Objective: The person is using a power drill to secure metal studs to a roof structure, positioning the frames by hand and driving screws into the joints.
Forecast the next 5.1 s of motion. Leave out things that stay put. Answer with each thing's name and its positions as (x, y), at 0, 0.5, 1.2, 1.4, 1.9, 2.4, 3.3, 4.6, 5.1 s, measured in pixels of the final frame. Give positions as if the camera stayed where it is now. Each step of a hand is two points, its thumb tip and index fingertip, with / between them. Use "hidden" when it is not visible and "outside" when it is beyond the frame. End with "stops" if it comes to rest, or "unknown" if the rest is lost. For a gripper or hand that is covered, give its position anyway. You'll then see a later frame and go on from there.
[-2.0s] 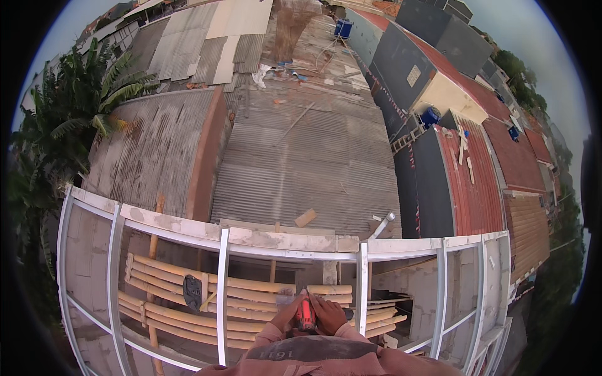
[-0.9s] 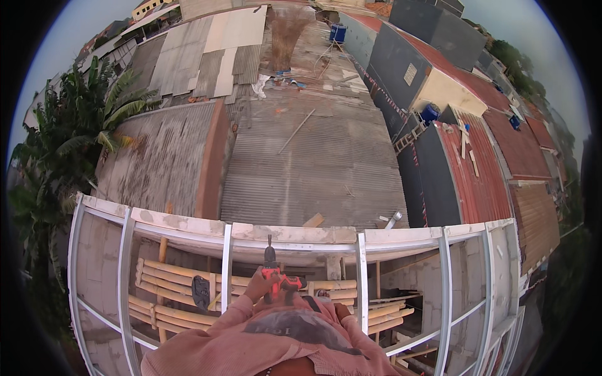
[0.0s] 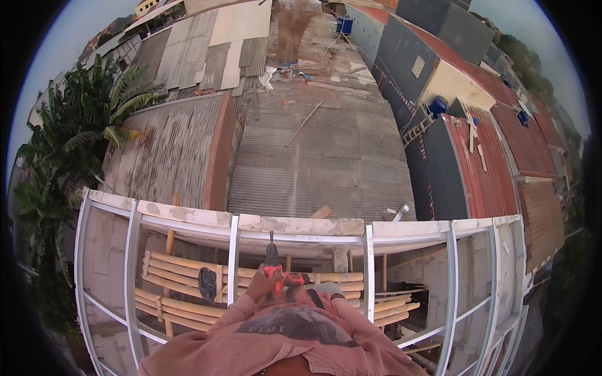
red and black cordless drill: (275, 274) (277, 273) (299, 269) (311, 273) (319, 285) (320, 289) (395, 297) (438, 282) (455, 246)
small metal screw: hidden hidden hidden hidden (361, 283) (359, 290) (429, 269) (443, 258) (453, 227)
left hand: (282, 276)/(273, 269) (285, 274)/(278, 268) (303, 280)/(297, 268) (312, 285)/(309, 268) (315, 296)/(323, 275) (314, 300)/(322, 281) (406, 304)/(396, 292) (446, 224)/(448, 220) (448, 222)/(448, 219)
right hand: (323, 288)/(324, 287) (331, 288)/(336, 287) (358, 337)/(356, 329) (374, 316)/(377, 309) (365, 287)/(366, 279) (361, 295)/(365, 280) (388, 305)/(407, 297) (431, 278)/(432, 277) (451, 247)/(450, 246)

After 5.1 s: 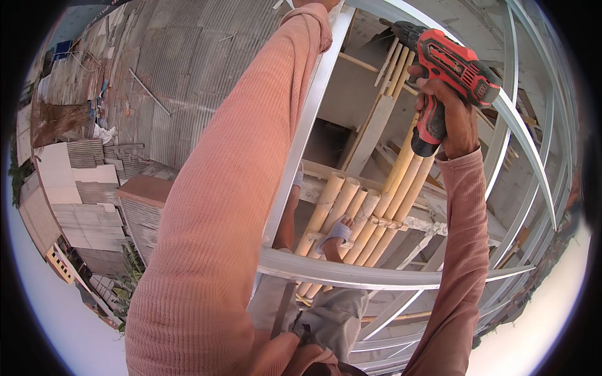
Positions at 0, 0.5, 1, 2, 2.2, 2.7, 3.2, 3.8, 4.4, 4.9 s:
red and black cordless drill: (446, 70) (423, 19) (412, 15) (408, 14) (407, 14) (419, 19) (412, 21) (434, 66) stops
small metal screw: (383, 21) (373, 11) hidden hidden hidden hidden hidden hidden hidden hidden
left hand: outside outside outside/(354, 6) (374, 4)/outside (370, 6)/(365, 2) (374, 13)/(371, 0) (375, 14)/(375, 0) (372, 12)/outside (374, 11)/(373, 1) outside/(366, 6)
right hand: (441, 92)/(434, 77) (411, 30)/(409, 31) (403, 33)/(404, 34) (398, 30)/(398, 23) (399, 35)/(401, 34) (402, 35)/(405, 34) (400, 27)/(399, 23) (404, 29)/(407, 29) (408, 32)/(410, 32) (411, 33)/(412, 32)

